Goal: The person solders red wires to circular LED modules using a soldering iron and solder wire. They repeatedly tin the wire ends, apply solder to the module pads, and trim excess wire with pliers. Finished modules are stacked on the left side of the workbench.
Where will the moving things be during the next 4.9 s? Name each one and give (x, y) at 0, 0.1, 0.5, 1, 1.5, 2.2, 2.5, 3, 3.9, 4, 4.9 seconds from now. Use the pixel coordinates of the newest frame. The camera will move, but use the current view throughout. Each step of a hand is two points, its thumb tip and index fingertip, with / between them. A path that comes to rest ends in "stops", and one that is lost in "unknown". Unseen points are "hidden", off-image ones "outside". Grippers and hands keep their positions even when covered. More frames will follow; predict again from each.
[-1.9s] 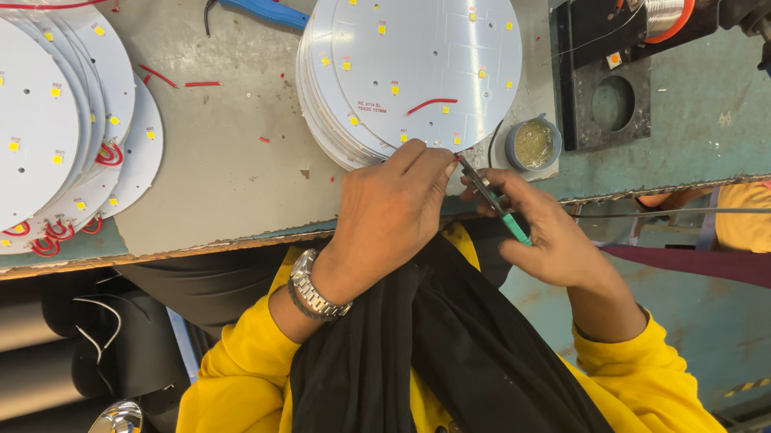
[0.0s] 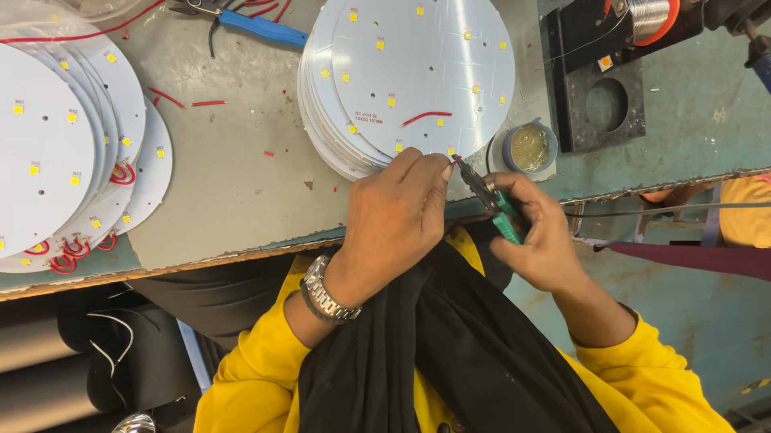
green-handled wire stripper: (492, 201) (678, 161) (673, 162) (312, 276) (246, 190) stops
small round flux cup: (529, 148) (529, 148) (529, 148) (529, 148) (529, 148) (534, 143) (556, 129) (415, 140) (412, 155) (413, 154) (583, 104)
short red wire: (452, 162) (439, 169) (441, 168) (452, 164) (415, 159) (389, 152) (389, 155) (407, 147) (408, 145) (408, 145) (390, 147)
round white LED module: (423, 72) (432, 78) (442, 72) (457, 86) (430, 62) stops
left hand: (440, 173)/(441, 169) (435, 175)/(436, 170) (435, 174)/(437, 165) (434, 160)/(433, 153) (412, 169)/(408, 160) (379, 165)/(383, 153) (377, 168)/(384, 156) (396, 159)/(397, 161) (398, 156)/(395, 162) (397, 155)/(393, 163) (380, 155)/(380, 159)
right hand: (534, 213)/(522, 172) (642, 156)/(632, 124) (612, 228)/(630, 135) (344, 289)/(304, 244) (313, 282)/(301, 255) (517, 172)/(582, 123) (516, 164)/(641, 103) (437, 161)/(493, 96) (438, 166)/(503, 128) (439, 166)/(506, 123) (567, 141)/(663, 99)

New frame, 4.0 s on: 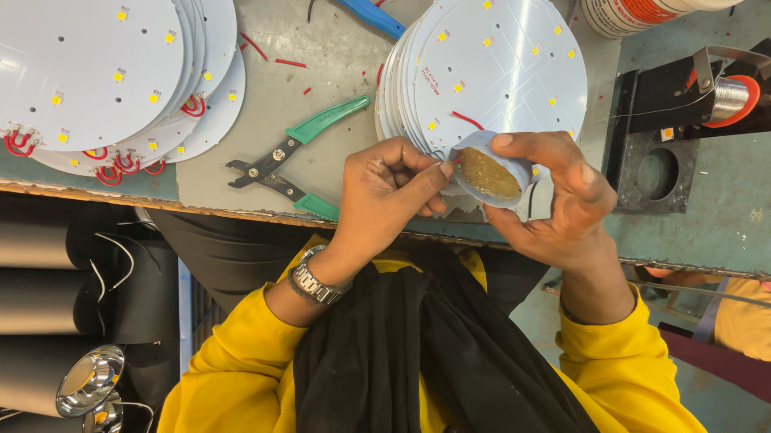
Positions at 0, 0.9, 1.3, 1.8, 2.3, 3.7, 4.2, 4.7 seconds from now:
small round flux cup: (489, 171) (633, 169) (616, 162) (556, 192) stops
blue-handled soldering iron: hidden hidden hidden hidden hidden outside (735, 187) (727, 232)
short red wire: (457, 161) (437, 159) (434, 159) (428, 159) (403, 169) stops
left hand: (444, 168)/(437, 174) (425, 164)/(424, 167) (423, 161)/(421, 168) (416, 159)/(415, 164) (392, 165)/(391, 167) stops
right hand: (481, 189)/(578, 167) (597, 200)/(703, 186) (581, 197)/(675, 175) (591, 195)/(670, 184) outside/(754, 230) outside/(769, 206) (733, 188)/(706, 185) (709, 225)/(710, 226)

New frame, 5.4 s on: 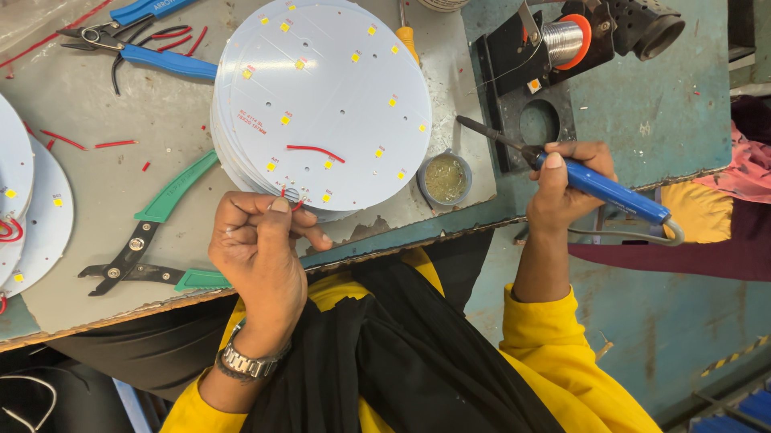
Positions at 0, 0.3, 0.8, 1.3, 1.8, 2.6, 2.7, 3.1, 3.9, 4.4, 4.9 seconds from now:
blue-handled soldering iron: (560, 166) (577, 164) (566, 105) (459, 130) (464, 123) (444, 122) (448, 120) (445, 120) (463, 114) (442, 123) (446, 118)
short red wire: (292, 202) (291, 202) (306, 182) stops
left hand: (278, 203)/(276, 205) (280, 202)/(278, 204) (309, 179)/(309, 184) (311, 175)/(313, 182) (312, 175)/(314, 182) (310, 175)/(312, 180) (310, 175)/(312, 180) (311, 176)/(312, 181) (311, 178)/(311, 183) (308, 174)/(314, 183) (307, 172)/(311, 184)
right hand: (557, 155)/(560, 153) (585, 148)/(587, 147) (617, 114)/(583, 110) (474, 113)/(487, 101) (485, 101)/(487, 87) (459, 99)/(466, 95) (470, 93)/(472, 87) (461, 98)/(467, 93) (483, 88)/(484, 87) (455, 97)/(464, 90) (464, 93)/(469, 88)

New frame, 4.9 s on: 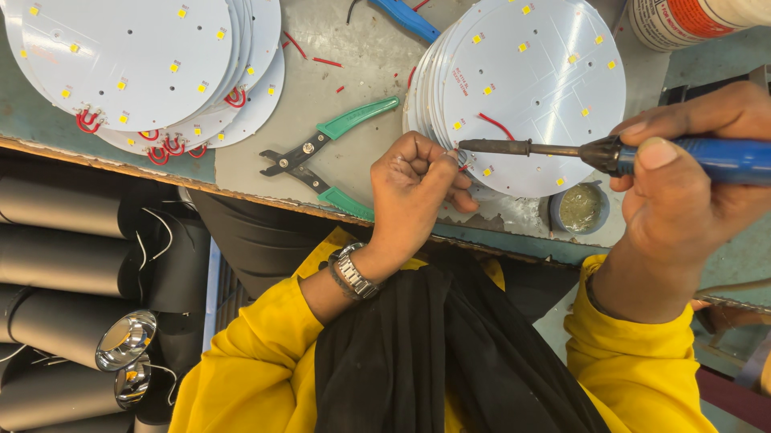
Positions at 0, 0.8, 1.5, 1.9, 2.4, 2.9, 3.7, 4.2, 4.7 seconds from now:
blue-handled soldering iron: (624, 158) (632, 165) (621, 162) (719, 186) (547, 111) (631, 130) hidden hidden hidden
curved red wire piece: (498, 125) (498, 125) (498, 125) (498, 125) (498, 125) (503, 164) (384, 163) stops
left hand: (451, 155)/(447, 166) (450, 155)/(447, 166) (449, 154)/(446, 165) (446, 154)/(443, 165) (392, 164)/(396, 159) (467, 196)/(475, 166) unknown
right hand: (661, 141)/(663, 138) (668, 154)/(672, 148) (654, 147)/(658, 144) (745, 179)/(726, 178) (509, 132)/(530, 111) (511, 172)/(614, 129) (642, 237)/(660, 224) unknown

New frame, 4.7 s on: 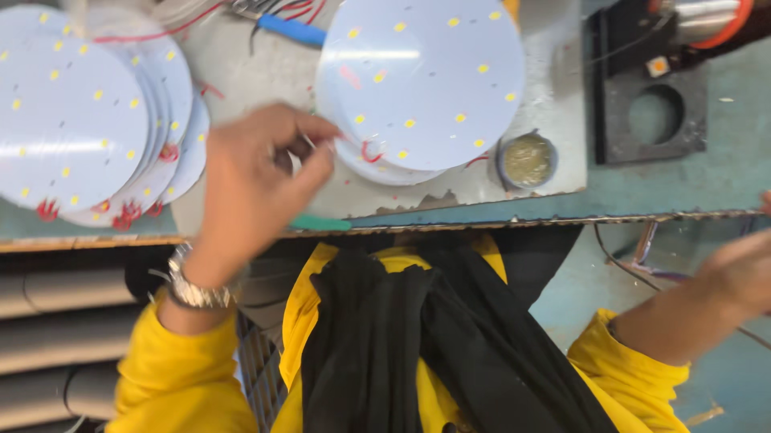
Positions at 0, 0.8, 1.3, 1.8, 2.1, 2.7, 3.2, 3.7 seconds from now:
small round flux cup: (528, 161) (532, 177) (516, 209) (520, 202) (560, 156) (538, 150) stops
blue-handled soldering iron: hidden (586, 190) (587, 241) (588, 233) (622, 173) (645, 178) (685, 122) (746, 165)
short red wire: (335, 138) (493, 217) (494, 208) (496, 204) (434, 192) (378, 140) (377, 144) (368, 153)
left hand: (326, 145)/(328, 132) (481, 226)/(478, 220) (486, 224)/(486, 210) (480, 219)/(485, 204) (419, 200)/(419, 188) (370, 151)/(363, 143) (369, 150)/(366, 140) (355, 156)/(357, 152)

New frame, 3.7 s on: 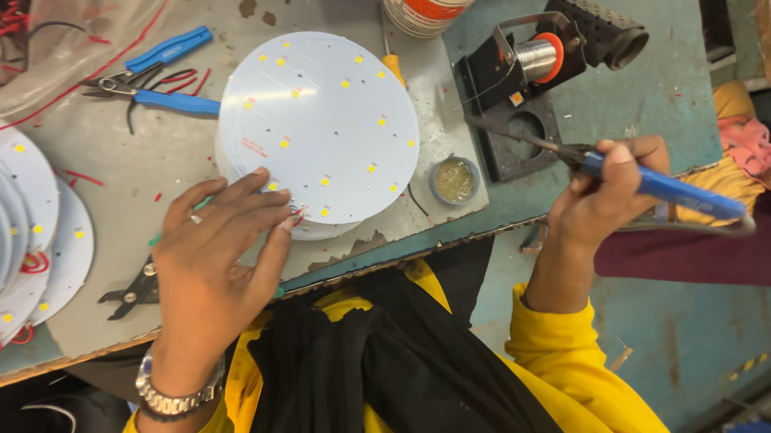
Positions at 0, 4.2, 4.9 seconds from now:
blue-handled soldering iron: (602, 165) (583, 220) (553, 180)
left hand: (283, 219)/(284, 214) (468, 109)/(458, 97) (287, 229)/(275, 230)
right hand: (619, 150)/(604, 156) (608, 209)/(591, 213) (591, 173)/(558, 180)

